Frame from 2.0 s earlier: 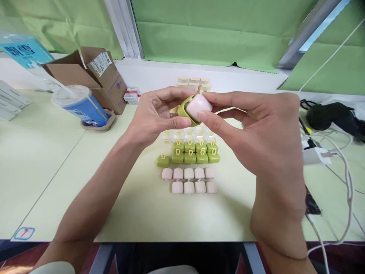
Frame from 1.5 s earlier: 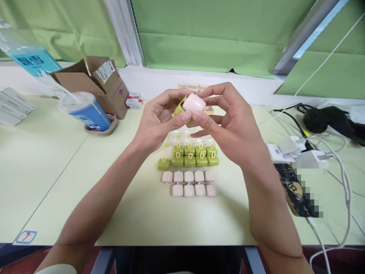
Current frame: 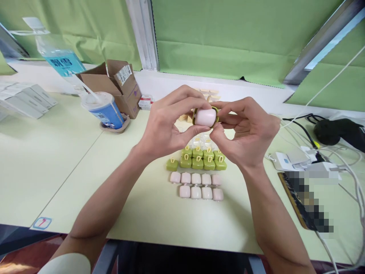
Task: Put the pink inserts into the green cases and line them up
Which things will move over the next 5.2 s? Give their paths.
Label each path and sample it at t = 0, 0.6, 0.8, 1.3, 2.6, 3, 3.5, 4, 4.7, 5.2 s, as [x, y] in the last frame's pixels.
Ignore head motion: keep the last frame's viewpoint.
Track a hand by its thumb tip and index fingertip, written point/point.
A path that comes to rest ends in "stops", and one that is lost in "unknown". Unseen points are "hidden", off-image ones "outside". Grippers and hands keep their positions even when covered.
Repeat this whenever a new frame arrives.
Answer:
green case with yellow loop: [205, 116] [216, 108] [226, 99] [222, 103] [175, 152] [174, 153] [174, 151] stops
pink insert: [205, 117] [204, 108] [215, 96] [211, 101] hidden hidden hidden hidden hidden hidden
left hand: [214, 139]/[211, 114] [212, 131]/[209, 92] [215, 131]/[211, 110] [213, 122]/[205, 78] [176, 100]/[179, 102] [183, 97]/[181, 103] [185, 100]/[182, 104] [180, 103]/[183, 106] [185, 104]/[185, 107] [176, 130]/[173, 124]
right hand: [208, 126]/[211, 112] [207, 126]/[218, 100] [216, 113]/[229, 88] [213, 115]/[224, 95] [173, 156]/[172, 152] [178, 148]/[174, 153] [177, 145]/[173, 147] [178, 146]/[174, 150] [178, 143]/[174, 145] [223, 131]/[223, 128]

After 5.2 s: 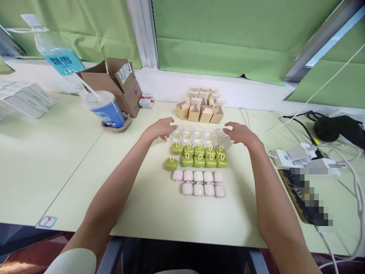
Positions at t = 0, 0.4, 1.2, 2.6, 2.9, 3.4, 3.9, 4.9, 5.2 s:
green case with yellow loop: [171, 164] [171, 164] [161, 170] [187, 160] [187, 161] [187, 160] [189, 162] stops
pink insert: [177, 175] [177, 175] hidden [199, 160] [197, 162] [198, 161] [200, 163] [198, 162] [196, 162]
left hand: [178, 128]/[174, 122] [178, 130]/[174, 126] [164, 175]/[165, 167] [193, 167]/[192, 154] [192, 169]/[196, 152] [192, 170]/[194, 153] [194, 173]/[195, 155] [194, 175]/[194, 154] [196, 177]/[192, 155]
right hand: [225, 129]/[224, 126] [221, 130]/[222, 127] [180, 177]/[174, 175] [198, 164]/[195, 154] [196, 165]/[192, 155] [199, 166]/[195, 156] [200, 166]/[197, 158] [200, 169]/[197, 159] [197, 169]/[195, 158]

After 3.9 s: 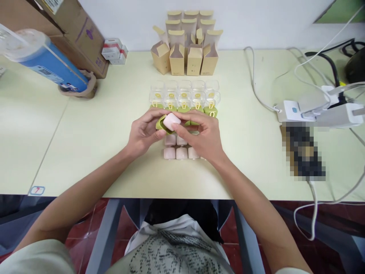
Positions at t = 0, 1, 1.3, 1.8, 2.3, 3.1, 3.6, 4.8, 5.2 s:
green case with yellow loop: [163, 124] [161, 123] [162, 126] [171, 123] [170, 131] [183, 116] [197, 104] [156, 124] [155, 122]
pink insert: [172, 122] [169, 120] [168, 121] [165, 123] [172, 130] [176, 113] [190, 102] hidden hidden
left hand: [166, 135]/[169, 114] [165, 137]/[167, 113] [169, 140]/[165, 115] [164, 133]/[163, 118] [173, 138]/[169, 127] [164, 139]/[167, 124] [164, 140]/[157, 110] [144, 129]/[149, 121] [153, 131]/[152, 120]
right hand: [170, 125]/[168, 116] [169, 129]/[167, 117] [164, 129]/[166, 117] [173, 132]/[166, 123] [175, 133]/[169, 133] [174, 128]/[180, 109] [186, 117]/[193, 95] [157, 127]/[156, 125] [157, 107]/[154, 107]

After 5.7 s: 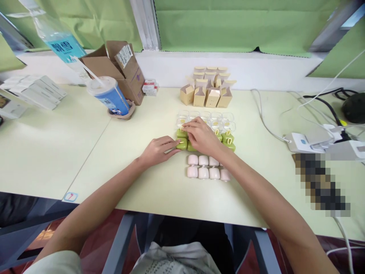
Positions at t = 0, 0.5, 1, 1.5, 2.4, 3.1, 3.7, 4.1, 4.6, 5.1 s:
green case with yellow loop: hidden [194, 135] [194, 134] [195, 133] [188, 100] [191, 125] [198, 104] [202, 109] [201, 105] [201, 106]
pink insert: [193, 160] [193, 160] [193, 160] [193, 160] [193, 160] [190, 160] [211, 104] [215, 102] [218, 106] [218, 105]
left hand: [180, 150]/[180, 145] [178, 149]/[181, 141] [178, 150]/[180, 140] [176, 147]/[177, 138] [195, 109]/[194, 88] [189, 113]/[193, 108] [191, 104]/[190, 96] [213, 125]/[207, 98] [214, 124]/[207, 94] [222, 124]/[208, 96]
right hand: [189, 133]/[179, 133] [202, 121]/[193, 124] [197, 129]/[192, 131] [198, 126]/[194, 131] [207, 136]/[202, 141] [194, 157]/[192, 161] [209, 114]/[206, 102] [216, 111]/[212, 94] [222, 113]/[215, 94] [220, 112]/[215, 96]

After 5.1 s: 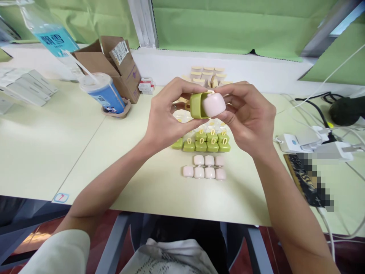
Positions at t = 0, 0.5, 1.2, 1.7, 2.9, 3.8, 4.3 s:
green case with yellow loop: [198, 106] [195, 109] [195, 126] [195, 136] [193, 119] [216, 106] [215, 104]
pink insert: [214, 105] [207, 105] [196, 130] [191, 141] [195, 125] [209, 109] [201, 102]
left hand: [217, 125]/[205, 96] [220, 126]/[201, 99] [196, 99]/[189, 105] [190, 153]/[189, 143] [202, 129]/[199, 114] [210, 123]/[214, 96] [209, 116]/[204, 88]
right hand: [216, 112]/[212, 96] [205, 114]/[209, 93] [178, 128]/[180, 110] [205, 131]/[199, 129] [198, 118]/[196, 116] [204, 124]/[210, 98] [202, 123]/[211, 93]

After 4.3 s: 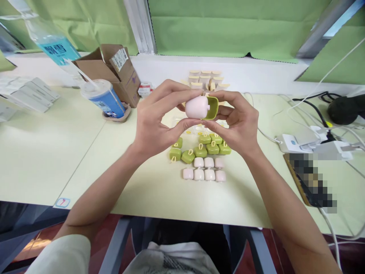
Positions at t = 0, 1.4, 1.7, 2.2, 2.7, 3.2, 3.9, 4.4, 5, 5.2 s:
green case with yellow loop: [211, 107] [209, 113] [209, 114] [212, 115] [214, 115] [206, 112] [219, 117] [197, 119] [191, 142] [191, 142]
pink insert: [197, 107] [197, 115] [198, 115] [194, 117] [206, 114] [208, 118] [212, 114] hidden hidden hidden
left hand: [205, 119]/[200, 93] [207, 126]/[203, 110] [205, 124]/[204, 112] [200, 119]/[205, 111] [197, 113]/[206, 105] [199, 119]/[204, 104] [197, 121]/[205, 105] [176, 140]/[176, 134] [173, 131]/[174, 138] [172, 129]/[175, 135]
right hand: [199, 126]/[207, 97] [193, 132]/[202, 103] [195, 134]/[203, 105] [199, 129]/[199, 106] [198, 124]/[198, 107] [200, 125]/[204, 111] [203, 122]/[203, 107] [195, 128]/[191, 106] [193, 142]/[185, 139] [190, 142]/[187, 142]

